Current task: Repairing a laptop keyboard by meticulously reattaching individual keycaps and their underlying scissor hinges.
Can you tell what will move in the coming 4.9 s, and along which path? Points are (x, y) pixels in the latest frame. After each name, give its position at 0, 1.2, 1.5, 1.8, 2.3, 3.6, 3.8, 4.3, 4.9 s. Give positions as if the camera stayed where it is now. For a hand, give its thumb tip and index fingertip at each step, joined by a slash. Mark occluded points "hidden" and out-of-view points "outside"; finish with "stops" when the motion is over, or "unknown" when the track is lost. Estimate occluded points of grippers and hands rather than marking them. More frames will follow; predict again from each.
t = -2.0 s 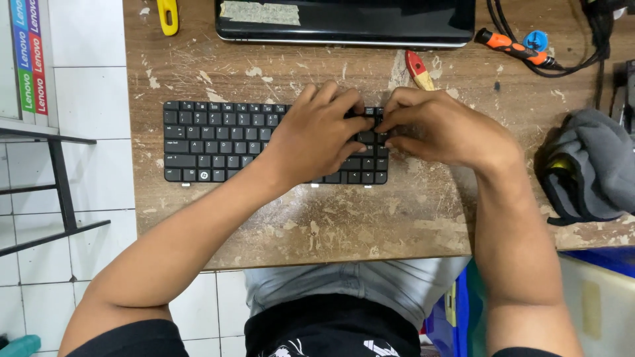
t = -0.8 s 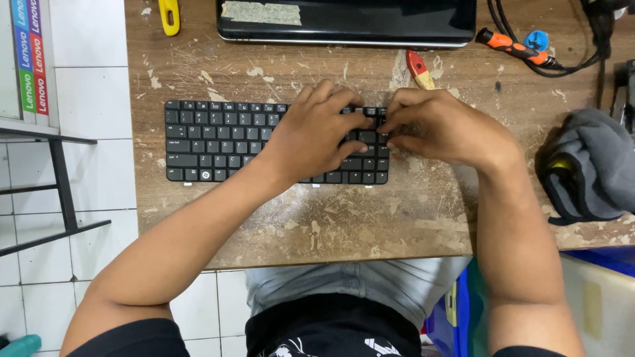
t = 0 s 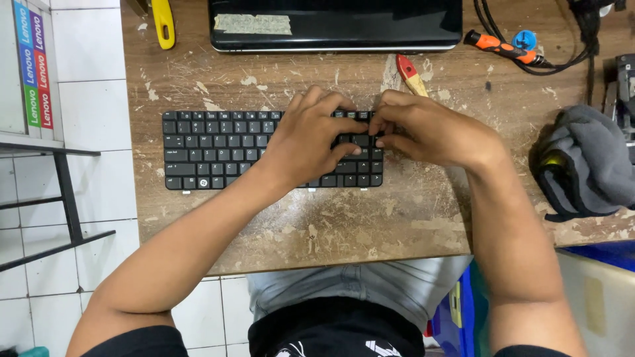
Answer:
small paintbrush with red-tipped wooden handle: (417, 85) (417, 85) (421, 89) (421, 97) (417, 111) (403, 131) (406, 130) (408, 124) (439, 98)
small black keycap: (376, 141) (368, 128) hidden hidden hidden hidden hidden hidden hidden
left hand: (356, 150)/(357, 134) (368, 133)/(365, 121) (317, 131)/(358, 124) (335, 138)/(349, 138) (344, 133)/(357, 123) (342, 129)/(360, 114) (343, 127)/(360, 114) (344, 130)/(360, 116) (362, 135)/(357, 116)
right hand: (383, 139)/(375, 134) (363, 130)/(361, 113) (417, 99)/(447, 90) (422, 121)/(431, 107) (390, 127)/(384, 123) (392, 147)/(367, 138) (393, 146)/(371, 139) (404, 136)/(391, 137) (402, 98)/(412, 105)

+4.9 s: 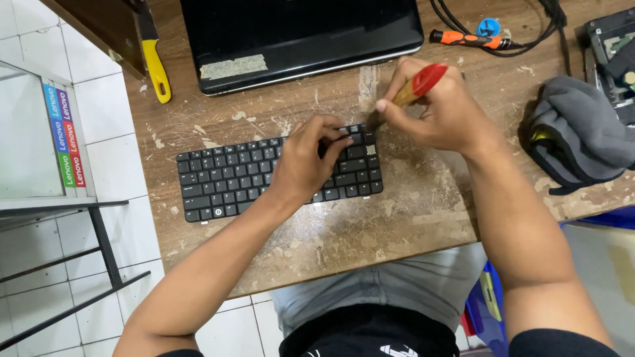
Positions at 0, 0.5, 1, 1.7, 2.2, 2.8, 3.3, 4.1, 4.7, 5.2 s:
small paintbrush with red-tipped wooden handle: (403, 97) (393, 101) (395, 110) (375, 110) (362, 122) (359, 122) (370, 112) (390, 91) (361, 84) (361, 84)
small black keycap: hidden hidden (338, 132) (333, 127) (330, 124) (329, 126) (333, 126) (338, 122) (348, 119) (357, 117)
left hand: (349, 143)/(340, 126) (346, 137)/(333, 143) (340, 129)/(330, 138) (350, 147)/(333, 142) (332, 135)/(331, 87) (329, 135)/(323, 74) (333, 135)/(328, 81) (334, 134)/(325, 77) (339, 131)/(331, 83) (352, 184)/(344, 105)
right hand: (375, 103)/(385, 107) (365, 110)/(373, 108) (366, 116)/(374, 120) (350, 119)/(359, 114) (345, 127)/(347, 119) (346, 125)/(349, 117) (348, 119)/(354, 113) (392, 104)/(387, 66) (352, 119)/(346, 112) (359, 124)/(353, 108)

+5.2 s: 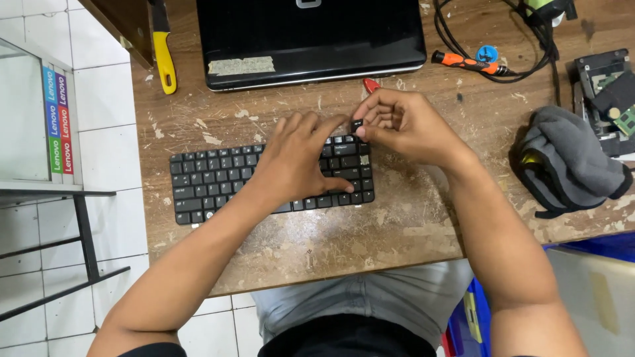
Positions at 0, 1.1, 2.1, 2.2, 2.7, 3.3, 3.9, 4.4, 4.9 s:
black laptop keyboard: (272, 179) (257, 181) (259, 183) (258, 181) (256, 179) (253, 184) (246, 182) stops
small black keycap: (357, 126) (347, 142) (354, 148) (353, 146) (348, 143) (347, 147) stops
left hand: (347, 192)/(346, 113) (344, 169)/(315, 132) (345, 178)/(321, 133) (342, 175)/(319, 132) (341, 171)/(314, 130) (330, 130)/(313, 137) (329, 124)/(306, 130) stops
right hand: (359, 133)/(354, 118) (350, 146)/(349, 123) (357, 154)/(355, 114) (361, 148)/(358, 115) (349, 143)/(336, 119) (356, 152)/(345, 152) (349, 154)/(346, 155) (349, 151)/(347, 152) (346, 151)/(342, 150)

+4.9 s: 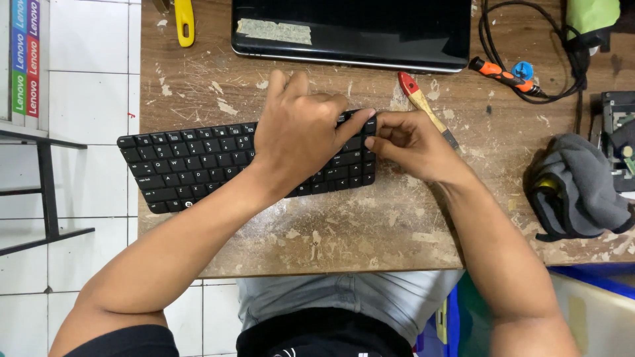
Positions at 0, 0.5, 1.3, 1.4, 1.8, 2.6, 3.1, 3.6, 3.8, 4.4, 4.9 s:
small black keycap: (367, 142) (369, 140) (365, 138) (364, 137) (364, 133) (365, 133) (360, 128) (361, 128) (359, 126) (357, 121) (362, 124)
left hand: (366, 112)/(337, 115) (372, 111)/(332, 114) (370, 111)/(330, 111) (369, 109)/(330, 110) (370, 106)/(330, 107) (368, 106)/(331, 100) (364, 102)/(326, 100) (365, 101)/(329, 99) (361, 98)/(322, 101) (356, 95)/(319, 92) (362, 98)/(320, 101)
right hand: (370, 145)/(366, 144) (371, 142)/(369, 148) (364, 137)/(368, 146) (363, 137)/(367, 142) (363, 133)/(367, 138) (364, 132)/(362, 135) (358, 131)/(346, 121) (359, 132)/(350, 123) (356, 129)/(348, 126) (354, 131)/(363, 110) (366, 128)/(368, 123)

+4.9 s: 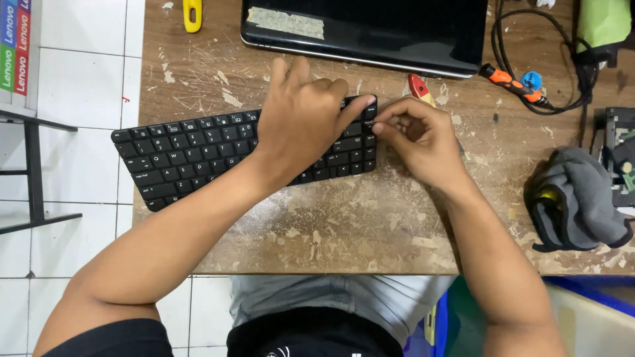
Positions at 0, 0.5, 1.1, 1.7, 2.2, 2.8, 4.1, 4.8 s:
small black keycap: (370, 125) (370, 136) (370, 130) (382, 129) (378, 127) (378, 127) (401, 158) (385, 130)
left hand: (373, 98)/(329, 99) (374, 111)/(334, 107) (375, 104)/(332, 99) (374, 101)/(335, 94) (375, 103)/(336, 98) (375, 102)/(335, 96) (376, 101)/(333, 101) (376, 102)/(339, 91)
right hand: (374, 129)/(376, 124) (372, 144)/(368, 137) (371, 136)/(373, 130) (387, 137)/(387, 119) (377, 136)/(381, 126) (379, 138)/(382, 126) (412, 166)/(413, 166) (392, 135)/(392, 126)

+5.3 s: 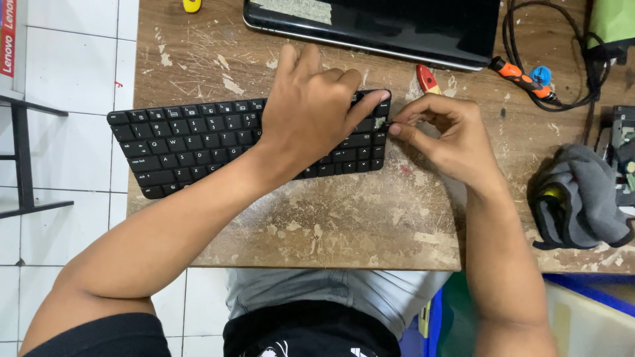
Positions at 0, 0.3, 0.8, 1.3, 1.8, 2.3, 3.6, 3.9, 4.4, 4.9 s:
left hand: (387, 95)/(346, 82) (388, 95)/(344, 86) (387, 95)/(346, 81) (388, 92)/(345, 83) (386, 98)/(344, 87) (385, 103)/(341, 94) (387, 94)/(343, 87) stops
right hand: (390, 131)/(396, 124) (403, 126)/(408, 115) (398, 122)/(407, 115) (395, 127)/(401, 120) (384, 128)/(395, 108) (388, 134)/(380, 119) (383, 129)/(383, 120) (383, 124)/(383, 127) (377, 124)/(379, 126) (379, 120)/(374, 122)

